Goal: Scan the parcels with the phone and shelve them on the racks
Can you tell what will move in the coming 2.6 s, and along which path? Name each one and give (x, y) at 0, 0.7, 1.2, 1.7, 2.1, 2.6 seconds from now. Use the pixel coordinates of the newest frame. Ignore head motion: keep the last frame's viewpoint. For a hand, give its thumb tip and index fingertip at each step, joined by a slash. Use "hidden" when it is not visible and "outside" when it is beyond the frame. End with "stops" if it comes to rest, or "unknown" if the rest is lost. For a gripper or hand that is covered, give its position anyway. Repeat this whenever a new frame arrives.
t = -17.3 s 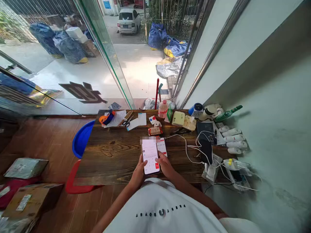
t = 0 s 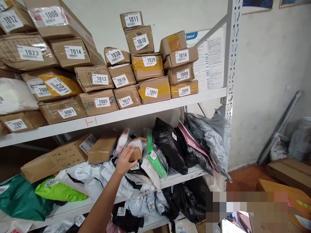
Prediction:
small cardboard box with white label: (136, 150) (133, 156) (129, 179) (132, 188) (135, 188) (135, 183)
left hand: (135, 157)/(134, 148) (128, 166)/(123, 152) (123, 192)/(117, 176) (127, 202)/(120, 185) (131, 202)/(123, 184) (130, 200)/(122, 181)

